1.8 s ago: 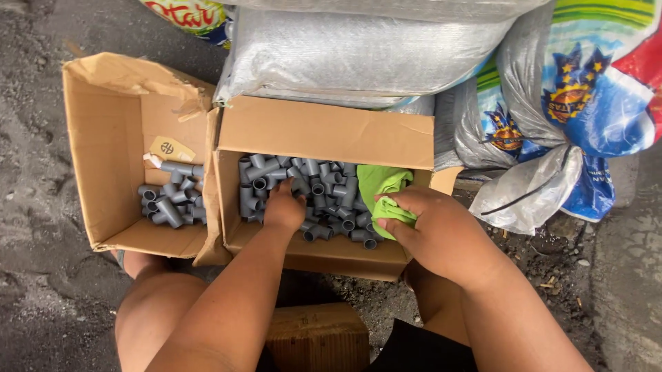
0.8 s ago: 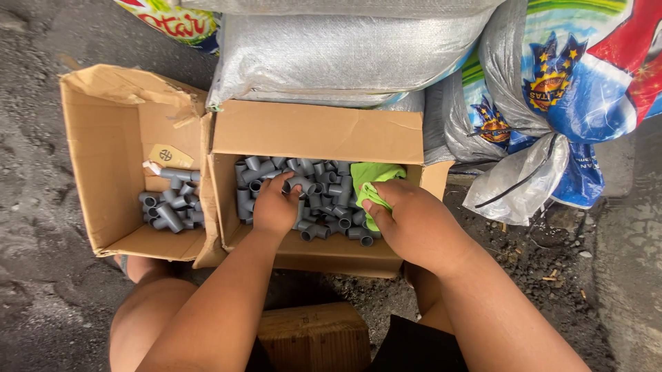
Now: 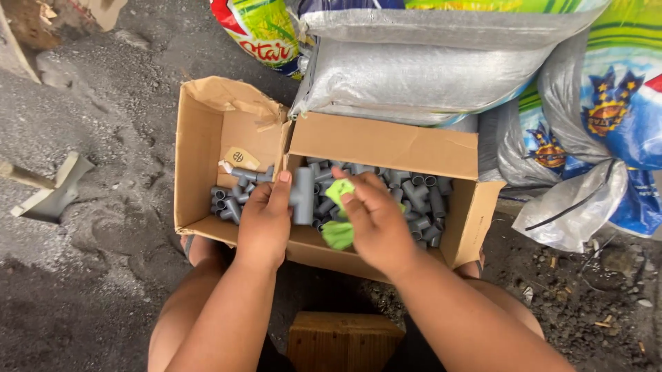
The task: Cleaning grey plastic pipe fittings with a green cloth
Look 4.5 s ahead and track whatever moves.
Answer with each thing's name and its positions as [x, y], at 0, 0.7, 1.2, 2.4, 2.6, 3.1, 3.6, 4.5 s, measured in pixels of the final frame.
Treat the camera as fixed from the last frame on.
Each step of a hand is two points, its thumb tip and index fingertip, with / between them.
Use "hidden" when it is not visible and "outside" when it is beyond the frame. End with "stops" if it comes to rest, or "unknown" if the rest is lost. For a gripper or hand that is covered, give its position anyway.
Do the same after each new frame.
green cloth: [338, 215] [331, 195] [324, 193] [332, 197] [323, 201] [321, 202] [320, 207] [321, 198]
grey plastic tee pipe fitting: [301, 195] [314, 190] [312, 187] [321, 191] [322, 188] [327, 185] [319, 189] [316, 191]
left hand: [282, 177]/[292, 200] [311, 156]/[312, 180] [308, 157]/[304, 181] [314, 163]/[318, 181] [312, 164]/[314, 183] [317, 165]/[309, 188] [309, 162]/[312, 184] [298, 166]/[309, 187]
right hand: [352, 193]/[333, 175] [337, 180]/[337, 164] [324, 200]/[323, 179] [340, 188]/[334, 171] [327, 208]/[321, 192] [319, 216]/[313, 201] [323, 202]/[315, 186] [324, 193]/[315, 181]

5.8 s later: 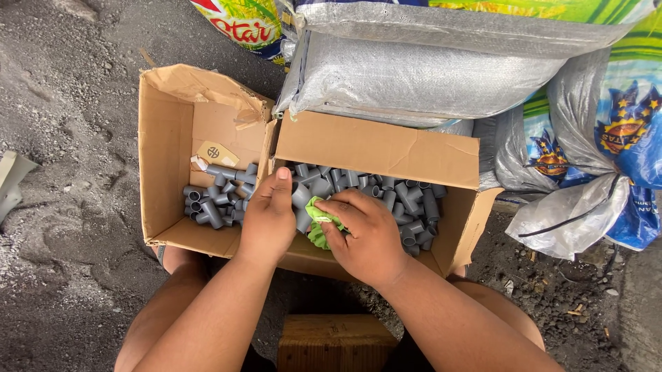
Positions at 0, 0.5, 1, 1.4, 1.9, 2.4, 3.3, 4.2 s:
grey plastic tee pipe fitting: [304, 204] [298, 197] [308, 208] [303, 196] [304, 197] [309, 199] [315, 201] [301, 189]
left hand: [278, 174]/[293, 197] [266, 165]/[290, 185] [278, 176]/[300, 195] [271, 171]/[298, 187] [285, 170]/[306, 186] [297, 176]/[311, 189] [306, 182]/[319, 203] [285, 174]/[307, 177]
right hand: [326, 213]/[317, 202] [326, 211]/[316, 201] [325, 209]/[315, 198] [323, 210]/[315, 198] [327, 209]/[319, 201] [325, 209]/[318, 199] [333, 208]/[322, 196] [336, 203]/[324, 195]

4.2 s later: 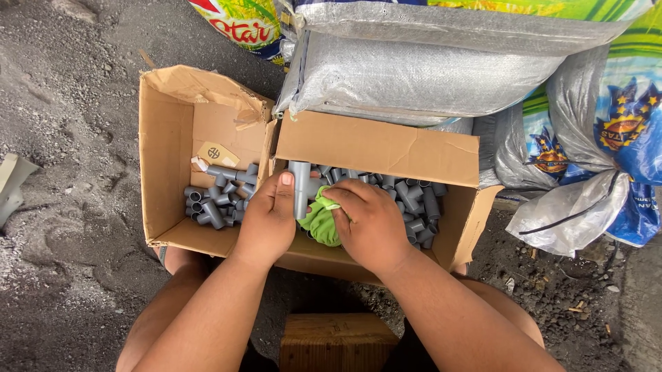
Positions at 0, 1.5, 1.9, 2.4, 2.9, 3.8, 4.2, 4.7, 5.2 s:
green cloth: [322, 217] [331, 215] [320, 220] [325, 220] [331, 219] [326, 218] [331, 218] [339, 219] [333, 222]
grey plastic tee pipe fitting: [302, 189] [315, 194] [311, 187] [317, 189] [321, 188] [313, 189] [317, 192] [317, 200] [307, 198]
left hand: [286, 174]/[307, 177] [308, 185]/[326, 178] [302, 179]/[323, 170] [313, 186]/[329, 171] [312, 192]/[326, 170] [303, 194]/[308, 175] [321, 198]/[315, 177] [320, 209]/[311, 186] [314, 201]/[298, 183]
right hand: [336, 203]/[325, 195] [338, 197]/[332, 183] [321, 213]/[317, 202] [332, 209]/[331, 198] [336, 205]/[335, 191] [331, 210]/[328, 196] [338, 204]/[336, 193] [345, 206]/[338, 195] [334, 222]/[328, 212]

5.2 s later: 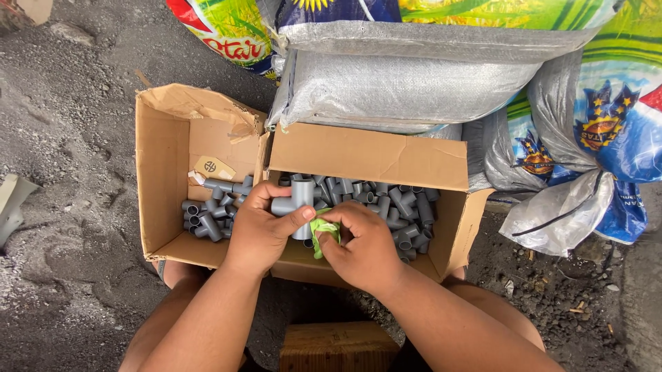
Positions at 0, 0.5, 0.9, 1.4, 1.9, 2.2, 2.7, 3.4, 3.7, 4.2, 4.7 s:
green cloth: [324, 229] [336, 222] [323, 240] [315, 238] [309, 227] [315, 228] stops
grey plastic tee pipe fitting: [299, 207] [313, 216] [305, 225] [299, 211] [300, 203] [304, 210] [300, 207] [297, 209] [300, 210] [301, 211] [296, 214]
left hand: [306, 209]/[290, 192] [318, 206]/[305, 200] [313, 212]/[296, 214] [277, 199]/[293, 203] [279, 198]/[282, 188] [290, 196]/[295, 183] [285, 198]/[289, 180] [280, 197]/[286, 183] [287, 200]/[293, 186] [283, 202]/[292, 189] [290, 208]/[298, 185]
right hand: [325, 230]/[319, 220] [343, 206]/[340, 197] [326, 241]/[323, 232] [307, 246]/[303, 234] [312, 229]/[305, 217] [319, 222]/[308, 211] [316, 222]/[306, 217] [317, 218]/[307, 206] [322, 224]/[314, 210] [319, 222]/[313, 208] [318, 221]/[324, 221]

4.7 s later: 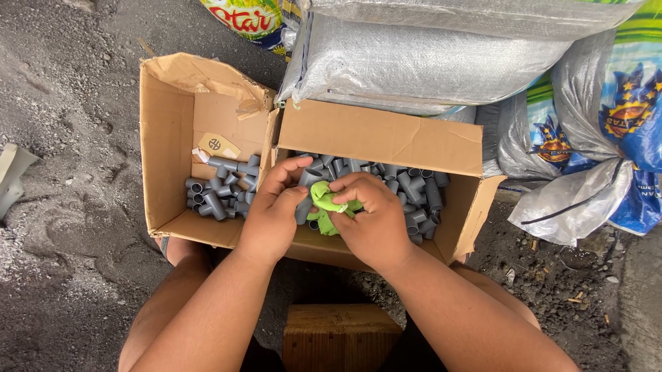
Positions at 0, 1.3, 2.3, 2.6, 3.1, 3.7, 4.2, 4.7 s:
green cloth: [327, 206] [326, 203] [324, 209] [327, 206] [311, 217] [314, 213] [321, 212] [315, 215]
left hand: [301, 188]/[310, 164] [313, 193]/[307, 168] [308, 197]/[310, 166] [308, 194]/[309, 165] [286, 177]/[290, 163] [297, 181]/[298, 177] [301, 171]/[312, 171] [289, 166]/[317, 171]
right hand: [330, 202]/[337, 202] [322, 204]/[318, 192] [322, 206]/[316, 208] [329, 204]/[324, 199] [319, 216]/[303, 199] [320, 207]/[305, 202] [331, 206]/[314, 200] [324, 214]/[307, 203]

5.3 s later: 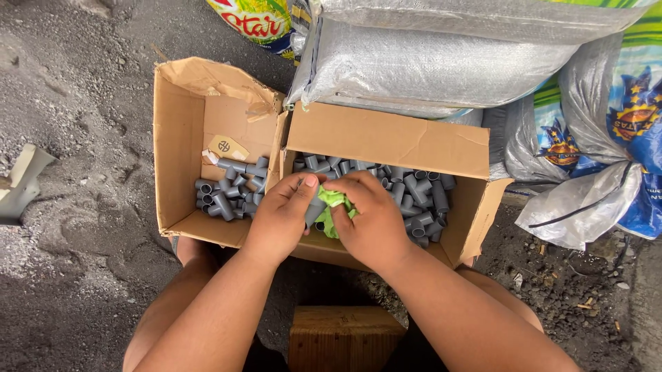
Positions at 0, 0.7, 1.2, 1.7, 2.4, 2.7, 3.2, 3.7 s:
green cloth: [332, 210] [321, 222] [336, 218] [351, 205] [343, 222] [355, 210] [361, 201] [357, 206]
grey plastic tee pipe fitting: [316, 205] [318, 191] [328, 188] [334, 187] [344, 187] [341, 187] [345, 181] [348, 180]
left hand: [308, 177]/[325, 181] [300, 175]/[318, 173] [318, 180]/[325, 173] [328, 185]/[331, 170] [332, 184]/[338, 169] [335, 183]/[338, 167] stops
right hand: [340, 198]/[328, 185] [324, 219]/[308, 204] [343, 215]/[333, 196] [364, 196]/[358, 176] [344, 221]/[337, 207] [369, 196]/[366, 182] [372, 191]/[371, 175] [360, 201]/[357, 187]

